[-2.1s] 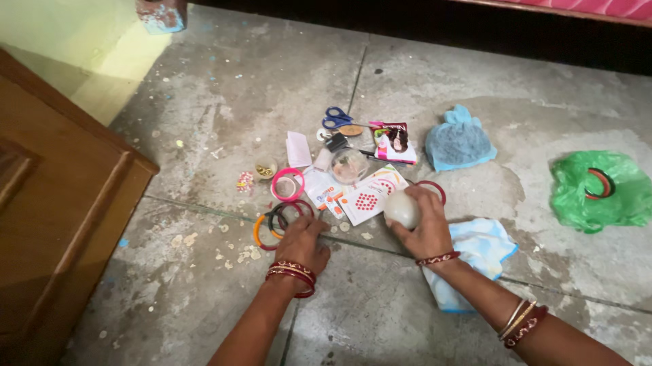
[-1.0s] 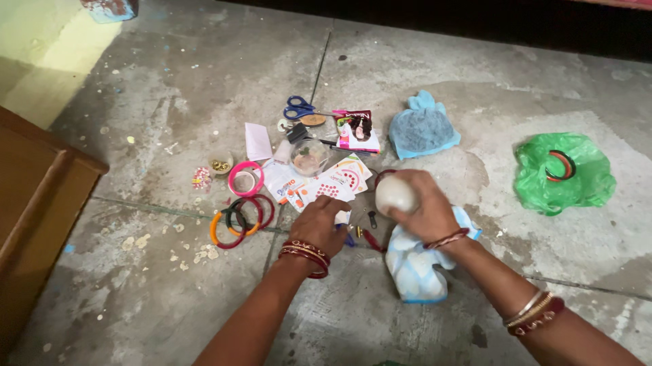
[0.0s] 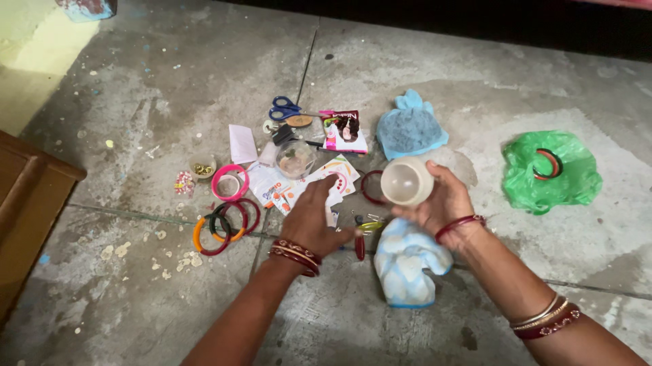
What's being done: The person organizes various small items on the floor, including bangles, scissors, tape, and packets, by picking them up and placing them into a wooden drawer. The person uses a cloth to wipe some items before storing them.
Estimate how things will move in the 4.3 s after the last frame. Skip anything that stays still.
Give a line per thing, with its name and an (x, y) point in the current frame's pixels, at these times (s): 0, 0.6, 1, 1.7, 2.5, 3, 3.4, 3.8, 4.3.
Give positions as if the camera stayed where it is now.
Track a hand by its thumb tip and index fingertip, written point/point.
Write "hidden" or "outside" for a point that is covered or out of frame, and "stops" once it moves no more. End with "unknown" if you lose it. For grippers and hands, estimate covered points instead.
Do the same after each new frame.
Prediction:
round translucent white container: (407, 182) (367, 193) (361, 196) (355, 202) (349, 215) (352, 187) (359, 196) (323, 154) (419, 162)
white and blue cloth: (410, 261) (410, 261) (422, 221) (439, 256) (378, 235) (363, 240) (362, 269) (410, 225) (438, 250)
left hand: (358, 234)/(335, 176) (381, 218)/(349, 161) (377, 223)/(347, 168) (367, 228)/(348, 167) (356, 248)/(351, 181) (349, 216)/(370, 162) (354, 212)/(374, 159) (344, 164)/(302, 122) (431, 198)/(408, 122)
right hand: (432, 163)/(407, 167) (429, 222)/(450, 196) (437, 186)/(442, 176) (451, 207)/(449, 173) (380, 256)/(354, 227) (373, 231)/(357, 211) (381, 224)/(361, 191) (453, 172)/(439, 146) (477, 151)/(443, 113)

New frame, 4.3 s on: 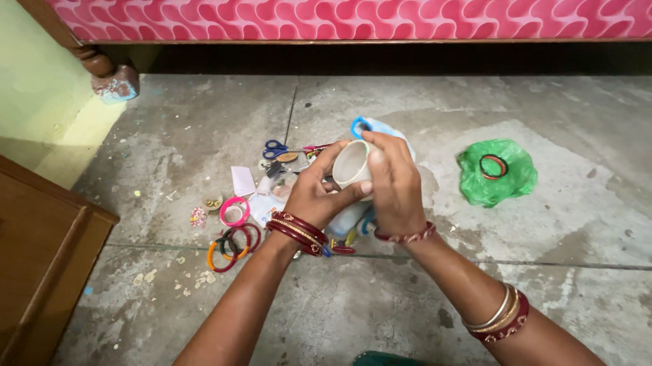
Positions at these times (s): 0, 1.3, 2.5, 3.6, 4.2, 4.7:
round translucent white container: (357, 166) (396, 210) (403, 185) stops
white and blue cloth: (357, 208) (447, 266) (413, 263) (429, 268) (428, 279) (428, 281)
red hair clip: (343, 249) hidden hidden (347, 247) (402, 235) (427, 224)
left hand: (367, 189)/(354, 144) (393, 233)/(387, 193) (351, 239)/(346, 235) (329, 223)/(337, 229) (334, 231)/(331, 229) (371, 249)/(366, 236)
right hand: (378, 151)/(368, 134) (413, 219)/(407, 211) (389, 227)/(387, 219) (351, 255)/(353, 246) (408, 237)/(408, 228) (430, 222)/(434, 221)

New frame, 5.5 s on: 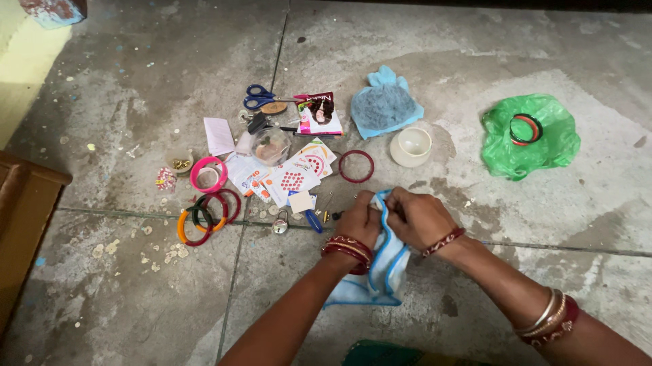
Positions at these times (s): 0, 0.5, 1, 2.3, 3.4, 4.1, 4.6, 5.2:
white and blue cloth: (379, 264) (377, 304) (377, 304) (377, 304) (377, 304) (373, 308) (358, 252) (421, 283)
red hair clip: (428, 163) (422, 142) (409, 156) stops
blue hair clip: (314, 221) (314, 221) (314, 221) (314, 221) (321, 186) (337, 177) (324, 187) (309, 197)
left hand: (376, 208)/(375, 200) (385, 170)/(378, 163) (407, 136)/(399, 121) (296, 216)/(301, 209) (317, 189)/(314, 185) (332, 182)/(336, 179) (349, 215)/(354, 214) (303, 200)/(309, 196)
right hand: (390, 218)/(392, 208) (425, 147)/(427, 145) (424, 157)/(420, 139) (339, 201)/(336, 194) (349, 197)/(352, 190) (402, 271)/(383, 244) (367, 210)/(370, 195) (386, 257)/(376, 211)

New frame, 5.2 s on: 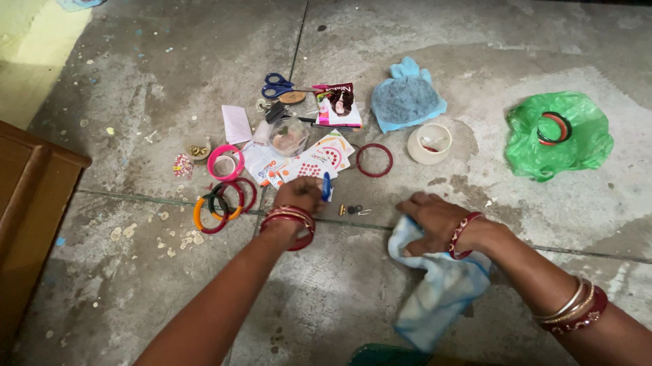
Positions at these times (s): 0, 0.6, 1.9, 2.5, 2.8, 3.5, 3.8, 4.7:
white and blue cloth: (438, 280) (435, 266) stops
blue hair clip: (326, 187) (312, 190) hidden (352, 171) (430, 127) (419, 140) stops
small black clip: (354, 209) (354, 209) (355, 207) hidden hidden (427, 140) (427, 140) hidden
small shiny silver trinket: (300, 218) (300, 218) (300, 218) (300, 218) (300, 218) (300, 218) (299, 215) (434, 124)
left hand: (319, 190)/(325, 186) (312, 194)/(316, 176) (311, 176)/(316, 169) (357, 147)/(361, 155) (428, 101)/(434, 126) (324, 172)/(314, 174) (309, 223)/(293, 210) (356, 172)/(352, 152)
right hand: (403, 252)/(394, 204) (373, 209)/(375, 204) (367, 206)/(358, 202) (398, 159)/(402, 154) (442, 134)/(443, 133) (394, 164)/(391, 157) (340, 198)/(336, 189) (432, 136)/(437, 125)

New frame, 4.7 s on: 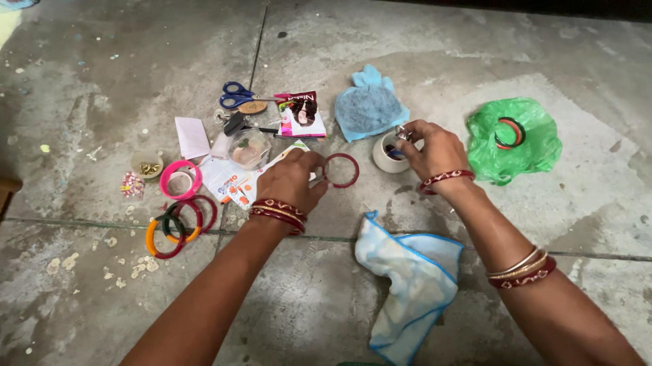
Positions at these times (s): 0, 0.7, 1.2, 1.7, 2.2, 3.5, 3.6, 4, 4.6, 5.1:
round translucent white container: (393, 153) (391, 159) (387, 164) (383, 169) (383, 169) (383, 169) (383, 169) (385, 164) (383, 169) (382, 172)
small shiny silver trinket: (401, 134) hidden hidden (387, 175) (387, 175) hidden hidden hidden hidden hidden
small blue and white box: (294, 209) (294, 209) (294, 209) (294, 209) (301, 214) (382, 163) (383, 163) (384, 166) (385, 170) (384, 172)
small cream square card: (285, 205) (285, 205) (287, 207) (285, 190) (292, 207) hidden hidden hidden hidden hidden
left hand: (324, 186)/(319, 166) (278, 223)/(276, 192) (284, 219)/(286, 197) (275, 196)/(272, 191) (286, 224)/(293, 209) (333, 199)/(336, 177) (340, 197)/(343, 174) (389, 191)/(379, 146) (388, 193)/(373, 151) (389, 195)/(373, 154)
right hand: (400, 145)/(405, 133) (383, 172)/(400, 137) (346, 183)/(347, 156) (309, 229)/(303, 200) (308, 225)/(303, 200) (390, 161)/(395, 157) (386, 162)/(394, 157) (387, 162)/(392, 153) (391, 172)/(394, 161) (394, 177)/(390, 162)

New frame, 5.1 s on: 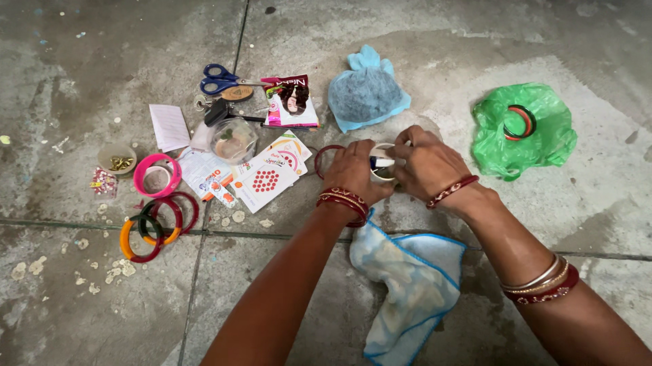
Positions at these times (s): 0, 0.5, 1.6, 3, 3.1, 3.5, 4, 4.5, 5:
round translucent white container: (381, 165) (375, 171) (346, 188) (314, 208) stops
small blue and white box: (383, 162) hidden (340, 188) stops
small orange and white packet: (223, 194) (223, 194) hidden (230, 197) (231, 194) (221, 216) (325, 196) (314, 193) hidden
left hand: (388, 189)/(371, 143) (387, 194)/(374, 148) (246, 209)/(244, 186) (175, 253)/(156, 226) (175, 257)/(155, 233) (181, 252)/(164, 233) (256, 227)/(250, 201) (285, 225)/(281, 197) (313, 227)/(305, 187)
right hand: (394, 170)/(391, 153) (387, 175)/(386, 167) (344, 200)/(345, 163) (237, 217)/(245, 190) (236, 213)/(247, 189) (237, 221)/(242, 208) (336, 202)/(338, 188) (328, 204)/(334, 189) (323, 207)/(322, 198)

